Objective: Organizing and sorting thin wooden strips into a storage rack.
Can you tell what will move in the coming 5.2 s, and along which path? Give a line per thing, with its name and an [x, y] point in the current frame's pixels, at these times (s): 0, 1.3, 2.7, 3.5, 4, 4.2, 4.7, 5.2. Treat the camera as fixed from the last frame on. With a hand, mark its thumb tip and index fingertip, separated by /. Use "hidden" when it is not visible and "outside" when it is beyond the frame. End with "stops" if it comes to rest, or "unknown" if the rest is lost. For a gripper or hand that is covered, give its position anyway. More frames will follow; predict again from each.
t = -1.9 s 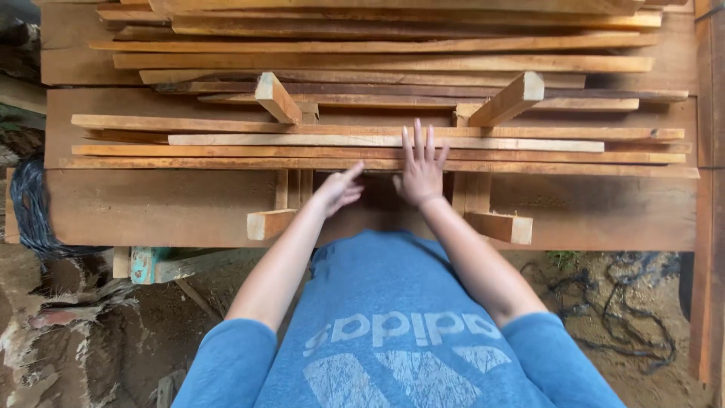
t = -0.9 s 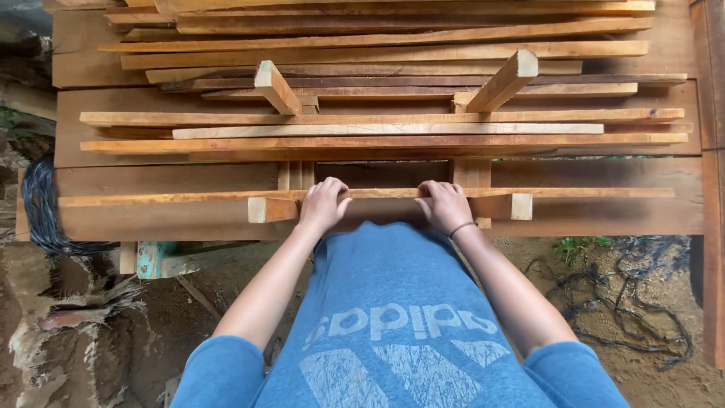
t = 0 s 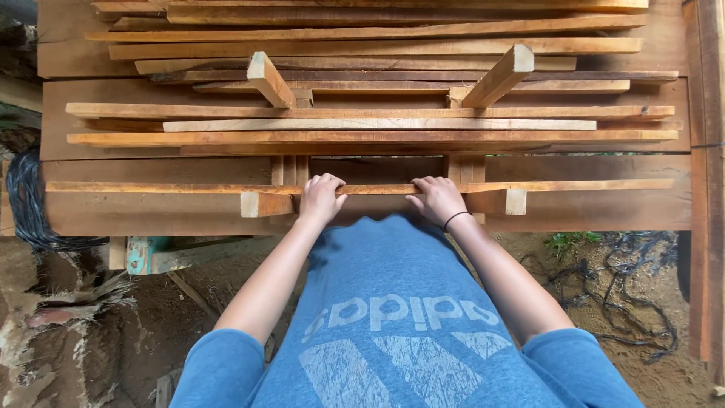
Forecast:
long thin orange wooden strip: [360, 189] [363, 194] [363, 194] [363, 194] [361, 193] [360, 192] [365, 194] [364, 161]
short wooden strip with pointed reddish end: [365, 150] [369, 167] [366, 178] [369, 182] [374, 182] stops
left hand: [344, 199]/[342, 186] [340, 176]/[334, 159] [347, 186]/[339, 176] [349, 187]/[344, 176] [343, 204]/[343, 179] [347, 204]/[343, 178] [345, 203]/[343, 179] [355, 196]/[340, 187]
right hand: [409, 199]/[412, 183] [419, 173]/[430, 155] [410, 186]/[418, 172] [411, 185]/[420, 172] [414, 204]/[416, 176] [410, 203]/[414, 176] [409, 202]/[414, 176] [403, 193]/[416, 180]

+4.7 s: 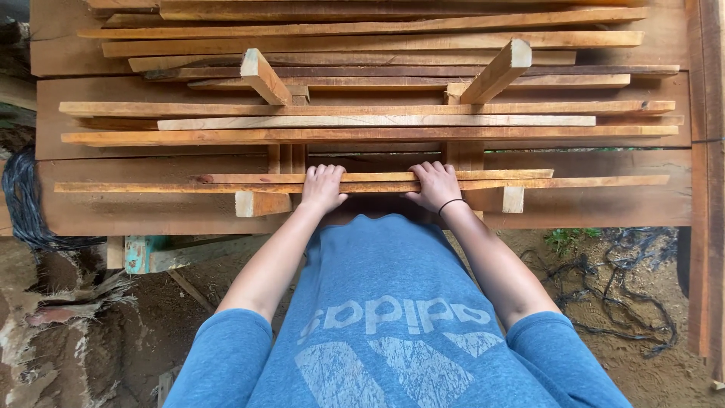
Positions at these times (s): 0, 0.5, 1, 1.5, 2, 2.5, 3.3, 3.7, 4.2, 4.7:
long thin orange wooden strip: [362, 187] [361, 154] [361, 154] [361, 154] [364, 155] [367, 166] stops
long golden-orange wooden strip: [369, 134] [369, 134] [369, 134] [369, 134] [369, 134] [369, 134] [369, 134] [370, 143] [368, 151] [367, 152]
left hand: [343, 197]/[341, 172] [352, 189]/[337, 181] [354, 193]/[344, 182] [345, 169]/[333, 148] [331, 164]/[326, 151] [342, 165]/[334, 165] [352, 163]/[334, 132] [350, 173]/[335, 148] [338, 152]/[324, 132] [346, 154]/[338, 139]
right hand: [408, 195]/[413, 169] [401, 187]/[414, 173] [403, 194]/[410, 180] [412, 165]/[425, 146] [414, 165]/[423, 147] [401, 170]/[417, 164] [399, 164]/[418, 131] [401, 172]/[418, 145] [407, 151]/[423, 127] [402, 154]/[413, 133]

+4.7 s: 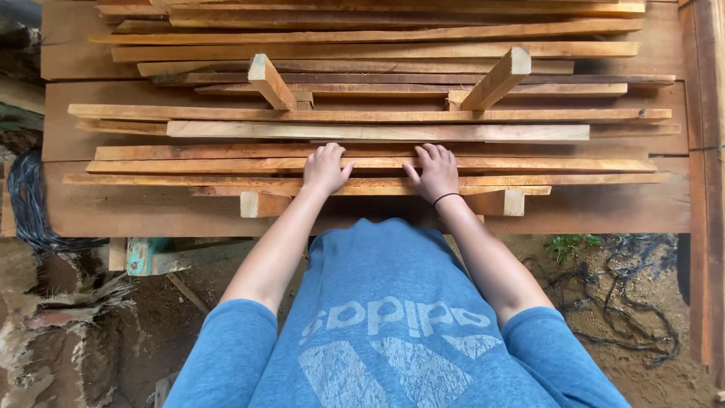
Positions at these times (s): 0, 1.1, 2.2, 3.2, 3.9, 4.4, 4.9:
long golden-orange wooden strip: [372, 165] [371, 166] [380, 184] [373, 187] [375, 193] [380, 195] [384, 192]
left hand: [350, 166]/[342, 152] [345, 177]/[341, 163] [344, 197]/[343, 181] [345, 201]/[346, 178] [343, 205]/[346, 189] [339, 203]/[343, 190] [346, 204]/[347, 183]
right hand: [406, 167]/[416, 147] [408, 175]/[409, 159] [423, 191]/[425, 175] [411, 201]/[418, 179] [415, 205]/[413, 192] [412, 205]/[413, 190] [413, 207]/[410, 185]

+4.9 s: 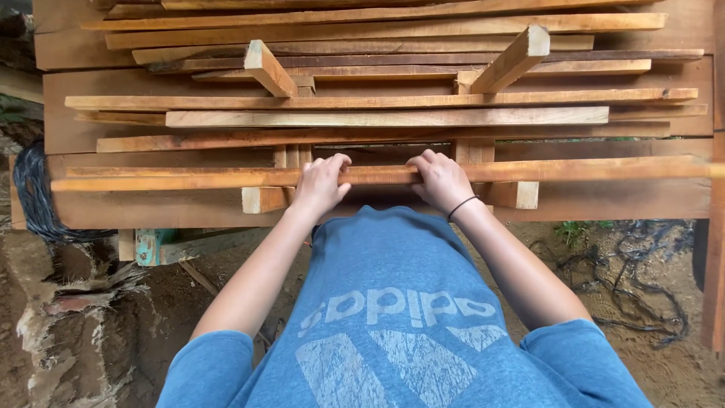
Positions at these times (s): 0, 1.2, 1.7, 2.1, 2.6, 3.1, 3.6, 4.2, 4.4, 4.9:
pale cream wooden strip: [387, 118] [387, 118] [387, 118] [378, 127] [375, 153] [376, 156] [378, 151] stops
left hand: [346, 187]/[347, 165] [346, 152]/[331, 129] [346, 154]/[334, 136] [344, 150]/[329, 127] [341, 146]/[331, 140] [338, 148]/[328, 159] [338, 149]/[326, 146] [336, 147]/[331, 146] stops
right hand: [415, 190]/[413, 166] [405, 151]/[418, 124] [408, 151]/[418, 131] [407, 146]/[426, 117] [410, 146]/[420, 143] [407, 149]/[418, 153] [410, 151]/[425, 142] [409, 146]/[419, 139] [405, 146]/[419, 147] [410, 144]/[423, 142]

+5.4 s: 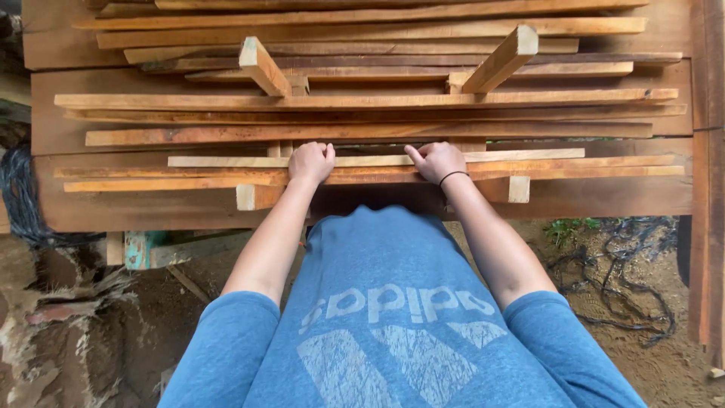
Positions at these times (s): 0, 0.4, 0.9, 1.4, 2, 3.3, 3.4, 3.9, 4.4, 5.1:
long tan wooden strip: [366, 102] [366, 102] [366, 102] [366, 102] [368, 120] [373, 166] stops
left hand: [330, 150]/[323, 161] [333, 148]/[326, 152] [338, 151]/[328, 133] [354, 141]/[334, 95] [342, 150]/[326, 115] [344, 170]/[332, 163] [344, 174]/[332, 164] [338, 189]/[331, 166] [348, 177]/[334, 166] [352, 190]/[341, 167]
right hand: [406, 150]/[416, 157] [412, 151]/[418, 147] [405, 154]/[419, 130] [404, 128]/[429, 95] [410, 144]/[429, 110] [403, 172]/[419, 162] [403, 172]/[416, 162] [408, 188]/[414, 165] [404, 174]/[415, 164] [401, 187]/[408, 161]

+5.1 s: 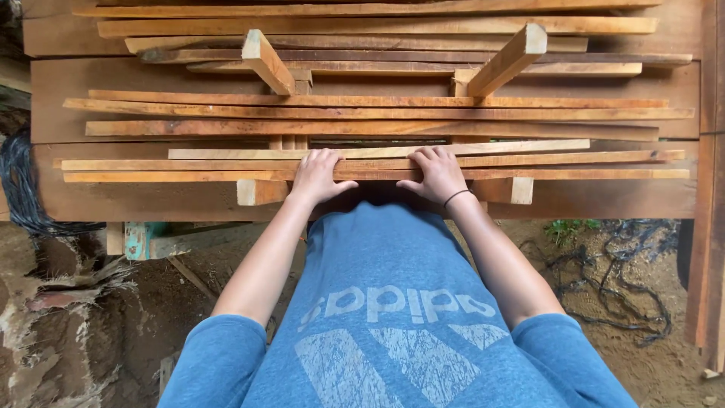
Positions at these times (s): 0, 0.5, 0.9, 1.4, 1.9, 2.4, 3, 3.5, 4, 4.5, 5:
reddish wooden strip with dark knot: [372, 128] [372, 128] [372, 128] [372, 128] [372, 128] [374, 145] [372, 145] [376, 146] [376, 148] [374, 143] [382, 150]
left hand: [352, 185]/[341, 161] [341, 152]/[329, 146] [327, 140]/[320, 152] [337, 148]/[326, 124] [341, 142]/[324, 125] [338, 146]/[321, 140] [335, 142]/[323, 143] [330, 140]/[322, 143] [331, 141]/[323, 148] [333, 141]/[324, 137] [331, 144]/[327, 143]
right hand: [401, 184]/[410, 157] [405, 156]/[416, 147] [410, 147]/[422, 156] [418, 137]/[425, 126] [414, 137]/[426, 120] [407, 143]/[423, 137] [408, 140]/[421, 141] [412, 141]/[428, 141] [412, 145]/[422, 148] [408, 142]/[425, 136] [413, 147]/[426, 142]

